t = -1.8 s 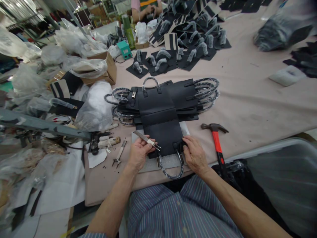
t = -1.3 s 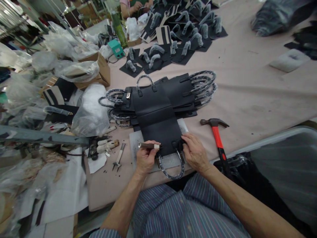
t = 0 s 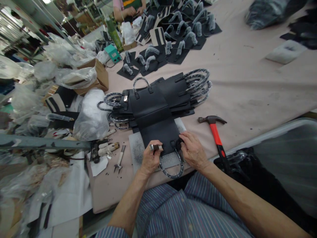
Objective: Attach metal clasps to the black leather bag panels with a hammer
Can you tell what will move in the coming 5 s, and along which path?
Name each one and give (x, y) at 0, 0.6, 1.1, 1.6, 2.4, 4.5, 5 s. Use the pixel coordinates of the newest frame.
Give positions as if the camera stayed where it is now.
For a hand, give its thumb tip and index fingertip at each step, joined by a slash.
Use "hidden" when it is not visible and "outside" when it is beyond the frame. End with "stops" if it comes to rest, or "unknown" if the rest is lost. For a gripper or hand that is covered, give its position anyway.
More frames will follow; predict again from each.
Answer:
red and black claw hammer: (217, 139) (217, 139) (217, 140) (217, 139) (189, 144) (216, 136) (214, 138)
left hand: (160, 148)/(161, 146) (159, 148)/(160, 145) (158, 148)/(159, 145) (159, 147)/(161, 145) (160, 149)/(162, 147) (166, 143)/(165, 141) (160, 148)/(161, 145)
right hand: (183, 143)/(177, 136) (183, 143)/(178, 136) (209, 143)/(209, 134) (215, 144)/(218, 137) (193, 156)/(202, 160) (220, 140)/(220, 145) (187, 146)/(178, 137)

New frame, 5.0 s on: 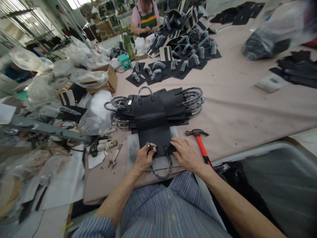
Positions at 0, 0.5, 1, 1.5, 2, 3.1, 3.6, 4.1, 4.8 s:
red and black claw hammer: (203, 149) (203, 149) (203, 149) (203, 149) (203, 149) (203, 149) (200, 143) (235, 132) (195, 140)
pronged metal punch with white tape: (150, 147) (146, 144) (140, 142) (148, 147) (148, 148) (155, 148) (157, 147) stops
left hand: (153, 149)/(155, 147) (151, 148)/(154, 147) (147, 144)/(148, 143) (154, 148)/(154, 146) (154, 149)/(155, 146) (157, 150)/(160, 147) stops
right hand: (177, 151)/(171, 143) (174, 152)/(169, 143) (174, 152)/(168, 143) (174, 151)/(169, 143) (174, 151)/(169, 143) (200, 155)/(202, 150) (197, 145)/(198, 153) (186, 156)/(191, 164) (188, 149)/(195, 159)

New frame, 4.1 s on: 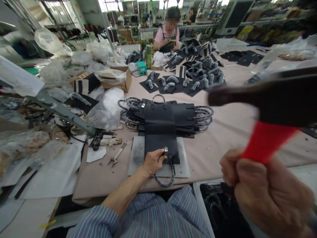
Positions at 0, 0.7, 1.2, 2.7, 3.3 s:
red and black claw hammer: (260, 151) (207, 154) (208, 163) stops
pronged metal punch with white tape: (165, 151) (165, 152) (164, 153) (125, 151) (125, 151)
left hand: (165, 157)/(166, 156) (164, 157)/(166, 156) (166, 157)/(167, 152) (118, 152)/(118, 153) (115, 160)/(113, 162)
right hand: (215, 164)/(213, 173) (202, 160)/(206, 172) (182, 160)/(177, 152) (176, 162)/(171, 155) (176, 162)/(171, 155)

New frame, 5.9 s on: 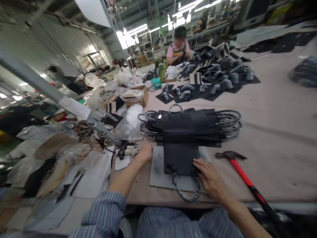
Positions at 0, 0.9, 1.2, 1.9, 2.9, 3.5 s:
red and black claw hammer: (244, 176) (244, 176) (244, 176) (244, 176) (244, 178) (207, 171)
thin metal hole punch: hidden (177, 156) (177, 157) (179, 159) (183, 161) (181, 162)
right hand: (200, 172)/(192, 164) (202, 173)/(192, 163) (202, 173)/(192, 163) (202, 172)/(193, 163) (246, 186)/(248, 185) (210, 172)/(219, 182)

